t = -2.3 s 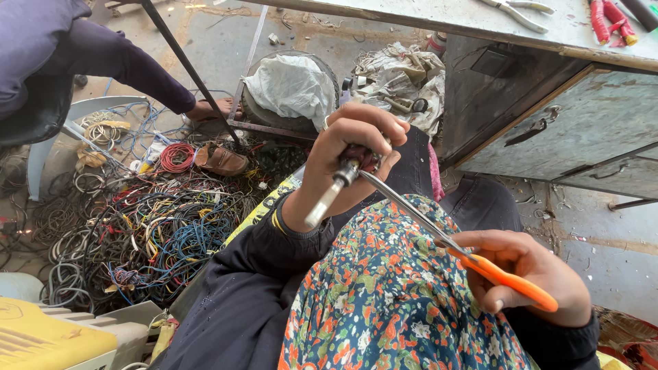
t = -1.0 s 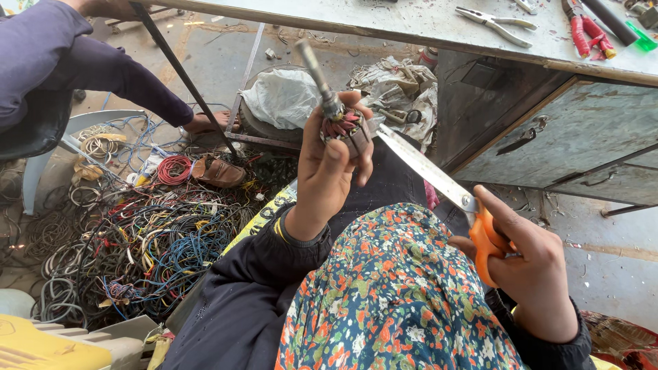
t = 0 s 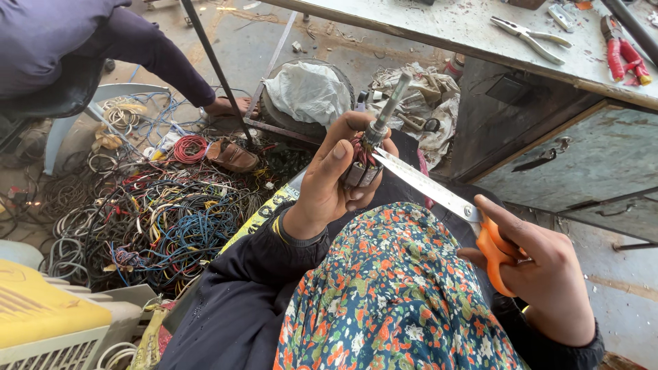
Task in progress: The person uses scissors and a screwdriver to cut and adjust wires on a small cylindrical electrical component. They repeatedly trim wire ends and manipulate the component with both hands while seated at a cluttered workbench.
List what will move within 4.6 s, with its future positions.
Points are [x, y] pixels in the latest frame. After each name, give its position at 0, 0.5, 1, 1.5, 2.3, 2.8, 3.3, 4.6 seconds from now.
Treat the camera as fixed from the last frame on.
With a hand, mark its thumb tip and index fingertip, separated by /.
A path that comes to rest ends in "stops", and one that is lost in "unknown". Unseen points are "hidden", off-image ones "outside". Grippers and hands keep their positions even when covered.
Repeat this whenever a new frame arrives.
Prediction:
small motor armature with metal shaft: [366, 156] [368, 159] [365, 165] [368, 164] [372, 157] [381, 152] [381, 151] [332, 150]
orange-handled scissors: [473, 217] [472, 209] [469, 211] [469, 214] [446, 244] [435, 239] [456, 236] [447, 218]
left hand: [341, 141]/[377, 125] [340, 145]/[374, 122] [338, 147]/[371, 129] [339, 141]/[377, 135] [358, 128]/[396, 148] [369, 122]/[404, 126] [363, 122]/[397, 127] [286, 143]/[338, 117]
right hand: [487, 252]/[482, 199] [466, 251]/[477, 192] [478, 244]/[476, 195] [468, 252]/[473, 198] [471, 288]/[431, 241] [440, 282]/[421, 229] [439, 273]/[448, 217] [435, 255]/[447, 200]

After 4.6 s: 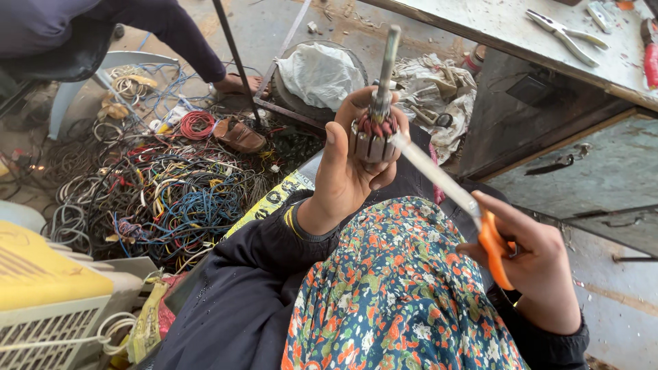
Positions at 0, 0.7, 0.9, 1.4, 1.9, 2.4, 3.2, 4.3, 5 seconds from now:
small motor armature with metal shaft: [375, 134] [388, 132] [394, 126] [413, 129] [399, 117] [415, 121] [450, 100] [455, 86] [444, 81]
orange-handled scissors: [479, 214] [506, 208] [517, 206] [519, 202] [494, 207] [512, 227] [527, 224] [522, 216] [512, 208]
left hand: [328, 123]/[383, 99] [366, 140]/[377, 90] [390, 139]/[386, 81] [438, 160]/[414, 81] [407, 158]/[405, 64] [390, 86]/[447, 88] [423, 68]/[472, 66] [423, 63]/[476, 70] [414, 73]/[453, 58]
right hand: [462, 251]/[482, 196] [487, 246]/[504, 186] [495, 246]/[514, 184] [495, 243]/[520, 182] [466, 249]/[499, 188] [482, 261]/[528, 210] [497, 256]/[542, 206] [495, 249]/[538, 201] [496, 232]/[532, 192]

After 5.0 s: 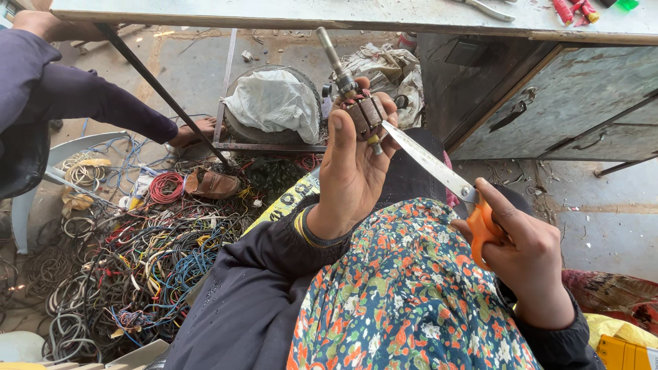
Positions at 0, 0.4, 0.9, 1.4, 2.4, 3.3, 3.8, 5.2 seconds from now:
small motor armature with metal shaft: [362, 111] [355, 113] [346, 115] [345, 118] [342, 120] [340, 119] [338, 119] [342, 126]
orange-handled scissors: [471, 196] [465, 194] [454, 197] [445, 209] [439, 210] [439, 208] [441, 209] [442, 216]
left hand: [331, 115]/[363, 87] [343, 128]/[343, 91] [351, 130]/[337, 98] [319, 122]/[349, 97] [309, 117]/[346, 97] [307, 118]/[342, 96] [303, 118]/[344, 98] [330, 138]/[342, 106]
right hand: [466, 222]/[482, 178] [454, 222]/[478, 178] [444, 222]/[468, 183] [435, 241]/[448, 192] [430, 245]/[442, 195] [430, 248]/[444, 193] [430, 246]/[445, 193] [436, 248]/[446, 201]

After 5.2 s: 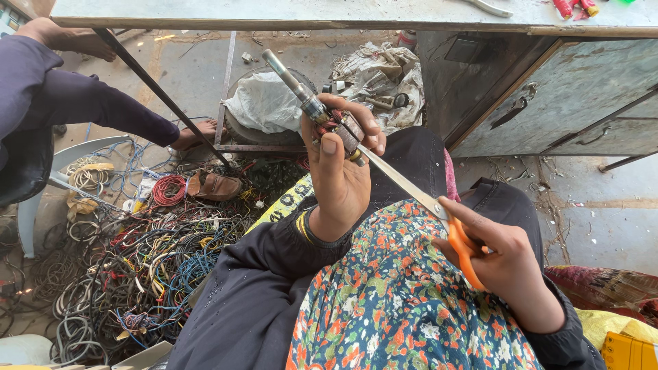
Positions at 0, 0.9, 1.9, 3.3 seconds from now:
small motor armature with metal shaft: [337, 126] [332, 131] [342, 124] [348, 171]
orange-handled scissors: [442, 214] [420, 236] [456, 211] [461, 130]
left hand: [326, 139]/[337, 106] [309, 131]/[343, 116] [321, 115]/[354, 112] [352, 179]/[355, 148]
right hand: [436, 246]/[446, 199] [434, 277]/[416, 239] [446, 254]/[450, 199] [462, 168]/[463, 121]

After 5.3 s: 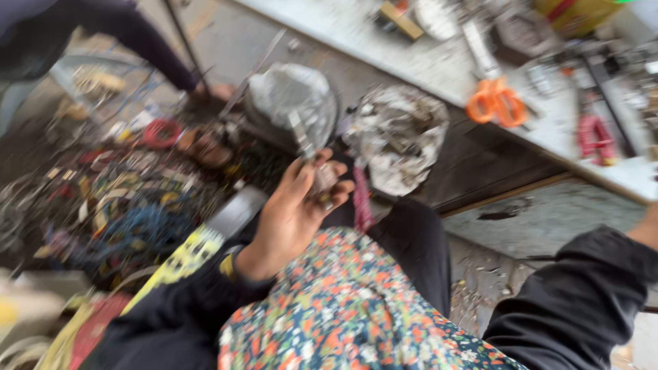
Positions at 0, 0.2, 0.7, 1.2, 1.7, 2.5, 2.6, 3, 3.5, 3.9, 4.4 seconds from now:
small motor armature with metal shaft: [320, 175] [306, 177] [271, 211] [282, 215] [280, 224] [270, 266] [245, 255] [279, 262] [290, 267] [294, 265] [291, 258]
green-handled screwdriver: hidden hidden [266, 327] [271, 323] [276, 321] [319, 297] [323, 292] [318, 308] [322, 312] [323, 308] [330, 325]
left hand: [302, 170]/[324, 155] [280, 170]/[314, 162] [236, 200]/[283, 201] [249, 206]/[293, 203] [255, 218]/[292, 209] [280, 300]/[279, 249] [265, 287]/[254, 234] [313, 282]/[291, 249] [318, 287]/[310, 258] [317, 286]/[314, 253] [299, 282]/[301, 232]

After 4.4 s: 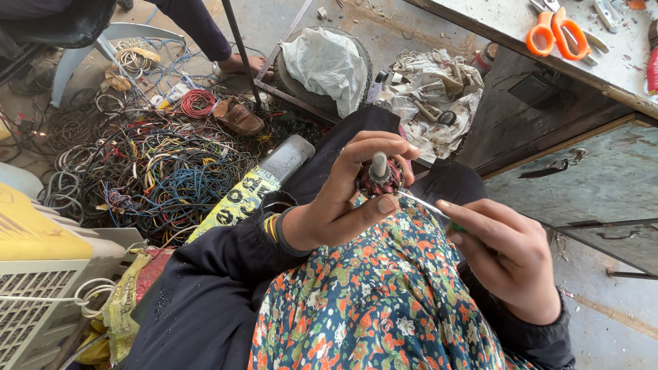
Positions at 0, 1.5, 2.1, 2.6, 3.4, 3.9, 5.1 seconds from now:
small motor armature with metal shaft: [381, 176] [366, 196] [368, 157] [382, 131] [404, 136] [405, 138] [413, 138]
green-handled screwdriver: [448, 220] [405, 210] [425, 177] [445, 186] [442, 191] [440, 203] [440, 180]
left hand: [389, 201]/[393, 147] [355, 165]/[377, 185] [345, 127]/[379, 137] [360, 119]/[397, 114] [383, 112]/[426, 138] [389, 103]/[425, 136] [403, 110]/[437, 127]
right hand: [457, 231]/[444, 203] [407, 217]/[404, 196] [435, 196]/[429, 169] [454, 202]/[445, 171] [448, 211]/[448, 181] [445, 221]/[445, 192] [446, 214]/[445, 179]

